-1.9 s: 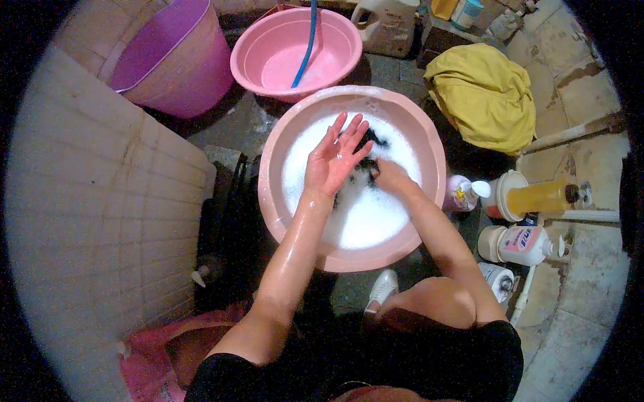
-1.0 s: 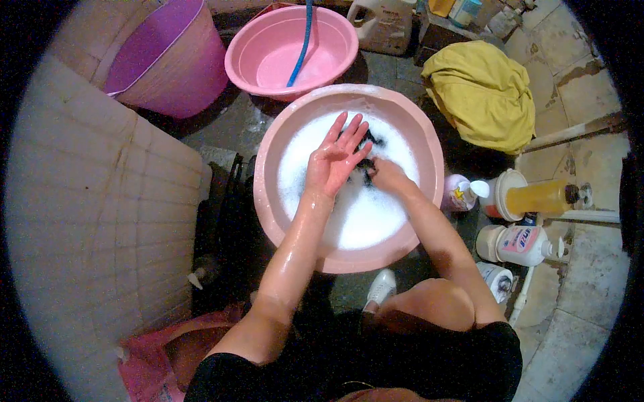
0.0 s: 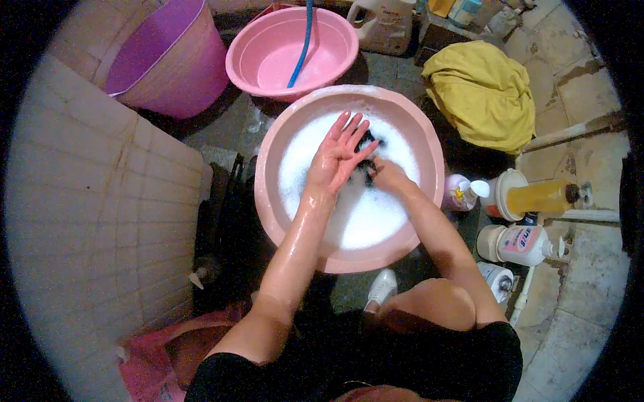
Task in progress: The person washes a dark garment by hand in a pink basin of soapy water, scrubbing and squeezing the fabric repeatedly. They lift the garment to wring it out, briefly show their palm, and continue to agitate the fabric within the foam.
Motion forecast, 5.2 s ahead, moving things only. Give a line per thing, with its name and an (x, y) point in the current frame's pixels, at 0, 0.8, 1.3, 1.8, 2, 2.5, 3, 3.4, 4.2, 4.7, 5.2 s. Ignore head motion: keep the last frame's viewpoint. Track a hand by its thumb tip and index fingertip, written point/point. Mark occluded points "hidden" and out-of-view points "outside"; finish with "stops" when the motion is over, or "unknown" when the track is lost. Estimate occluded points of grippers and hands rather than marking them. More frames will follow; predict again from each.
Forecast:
dark wet garment: (365, 163) (363, 158) (361, 158) (361, 158) (360, 158) (358, 150) stops
left hand: (352, 153)/(348, 110) (336, 132)/(327, 149) (332, 137)/(322, 149) (331, 137)/(322, 150) (329, 138)/(321, 151) (319, 143)/(313, 154) stops

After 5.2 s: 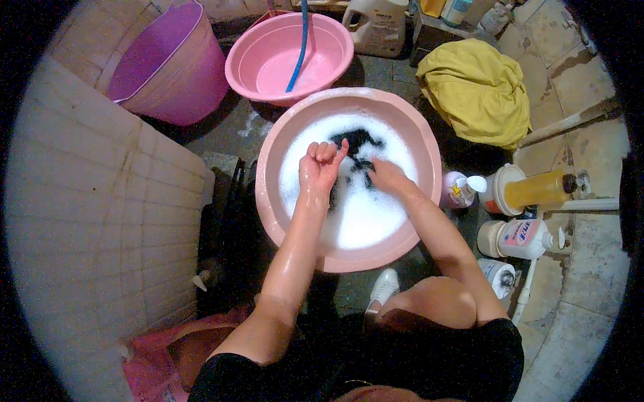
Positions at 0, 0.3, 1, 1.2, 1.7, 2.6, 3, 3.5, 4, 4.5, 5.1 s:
dark wet garment: (356, 150) (354, 150) (340, 173) (343, 170) (338, 146) (360, 151) (349, 160) (344, 184) (347, 138) (346, 161) (352, 176)
left hand: (319, 145)/(312, 155) (317, 144)/(316, 139) (322, 143)/(342, 150) (324, 146)/(339, 147) (343, 174)/(340, 161) (345, 142)/(333, 131) (347, 157)/(336, 157) (338, 156)/(347, 158) (350, 184)/(341, 163) (335, 136)/(349, 148) (335, 152)/(344, 153)
right hand: (370, 170)/(372, 162) (370, 167)/(374, 157) (320, 199)/(320, 187) (345, 154)/(351, 151) (357, 164)/(352, 151) (378, 146)/(379, 137) (357, 160)/(355, 147) (354, 165)/(357, 170) (371, 163)/(367, 148) (320, 188)/(328, 173) (361, 146)/(363, 154)

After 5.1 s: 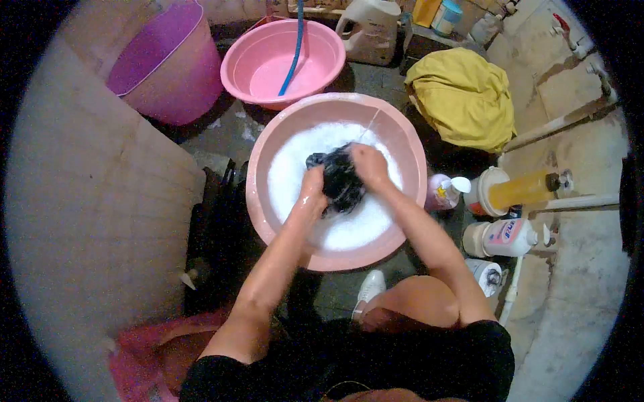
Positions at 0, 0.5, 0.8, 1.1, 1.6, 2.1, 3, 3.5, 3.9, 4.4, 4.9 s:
dark wet garment: (340, 177) (335, 149) (335, 155) (335, 174) (348, 152) (340, 162) (326, 172) (327, 145) (326, 166) (343, 155) (326, 173)
left hand: (324, 154)/(333, 155) (330, 199)/(323, 193) (327, 147)/(340, 154) (329, 160)/(339, 160) (317, 129)/(317, 132) (331, 164)/(320, 163) (326, 158)/(337, 157) (344, 164)/(333, 137) (331, 156)/(337, 153) (321, 136)/(328, 137) (322, 140)/(336, 151)
right hand: (349, 148)/(351, 156) (363, 173)/(353, 158) (321, 177)/(328, 165) (340, 168)/(347, 165) (382, 144)/(388, 133) (354, 155)/(351, 151) (334, 152)/(334, 155) (359, 156)/(358, 139) (327, 175)/(327, 163) (362, 143)/(370, 145) (318, 183)/(324, 171)

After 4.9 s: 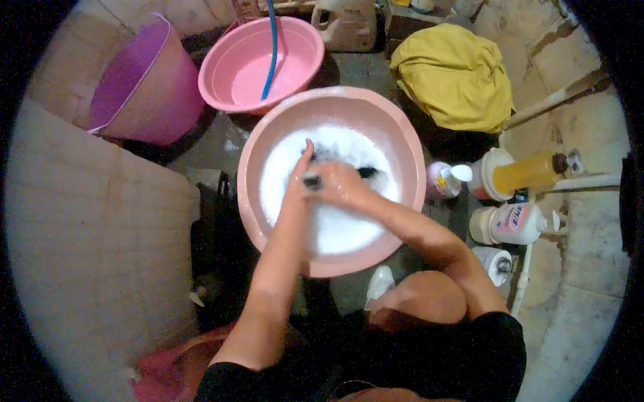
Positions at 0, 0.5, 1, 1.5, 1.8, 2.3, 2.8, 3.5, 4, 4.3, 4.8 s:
dark wet garment: (317, 176) (307, 169) (325, 138) (340, 170) (322, 178) (335, 152) (333, 171) (347, 159) (337, 160) (327, 180) (326, 160)
left hand: (309, 142)/(325, 151) (305, 154)/(324, 155) (312, 144)/(313, 148) (320, 151)/(335, 148) (302, 152)/(320, 153) (357, 182)/(351, 175) (313, 142)/(338, 153) (349, 155)/(347, 152) (336, 164)/(334, 167) (312, 171)/(322, 164) (334, 166)/(316, 155)
right hand: (310, 189)/(314, 174) (311, 186)/(314, 179) (342, 160)/(334, 147) (335, 148)/(339, 150) (319, 160)/(321, 162) (350, 150)/(351, 137) (304, 197)/(310, 181) (359, 135)/(364, 135) (330, 160)/(335, 152) (309, 202)/(316, 192) (345, 178)/(345, 160)

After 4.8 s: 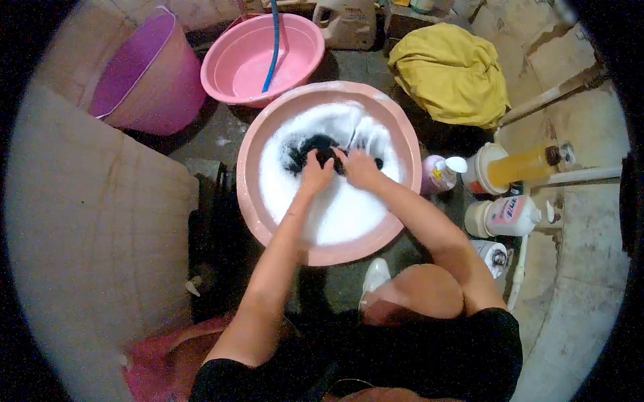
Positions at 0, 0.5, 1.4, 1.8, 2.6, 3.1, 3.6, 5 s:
dark wet garment: (324, 153) (320, 179) (332, 162) (331, 160) (333, 150) (327, 182) (316, 174) (304, 160)
left hand: (331, 158)/(315, 147) (311, 152)/(322, 153) (305, 161)/(321, 162) (325, 133)/(315, 135) (330, 155)/(336, 169) (325, 163)/(335, 160) (319, 164)/(333, 161) (309, 150)/(323, 157)
right hand: (342, 170)/(342, 153) (311, 182)/(319, 182) (307, 197)/(312, 184) (349, 137)/(356, 142) (342, 147)/(344, 144) (322, 158)/(328, 161) (312, 177)/(319, 179) (304, 180)/(308, 179)

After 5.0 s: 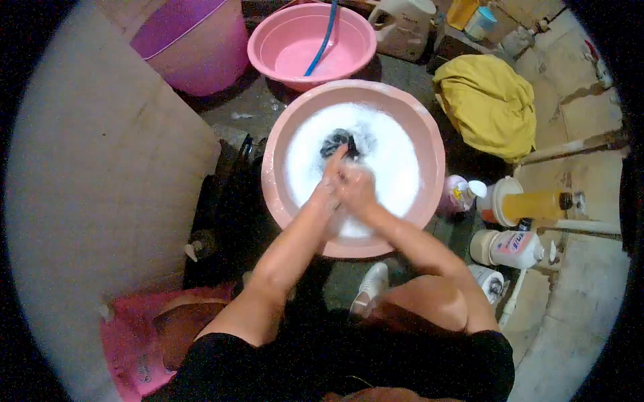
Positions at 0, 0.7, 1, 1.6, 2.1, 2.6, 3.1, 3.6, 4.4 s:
dark wet garment: (341, 151) (337, 158) (396, 198) (353, 178) (350, 180) (336, 150) (336, 167) (358, 181) (355, 180)
left hand: (346, 142)/(359, 152) (341, 144)/(352, 153) (390, 175)/(394, 185) (346, 155)/(351, 151) (341, 150)/(355, 157) (321, 132)/(328, 138) (331, 148)/(342, 148) (347, 158)/(357, 161) (336, 127)/(360, 139)
right hand: (338, 170)/(341, 169) (340, 172)/(340, 171) (388, 151)/(392, 145) (350, 162)/(352, 162) (352, 160)/(352, 162) (348, 162)/(347, 142) (333, 168)/(340, 164) (360, 150)/(363, 156) (342, 167)/(343, 153)

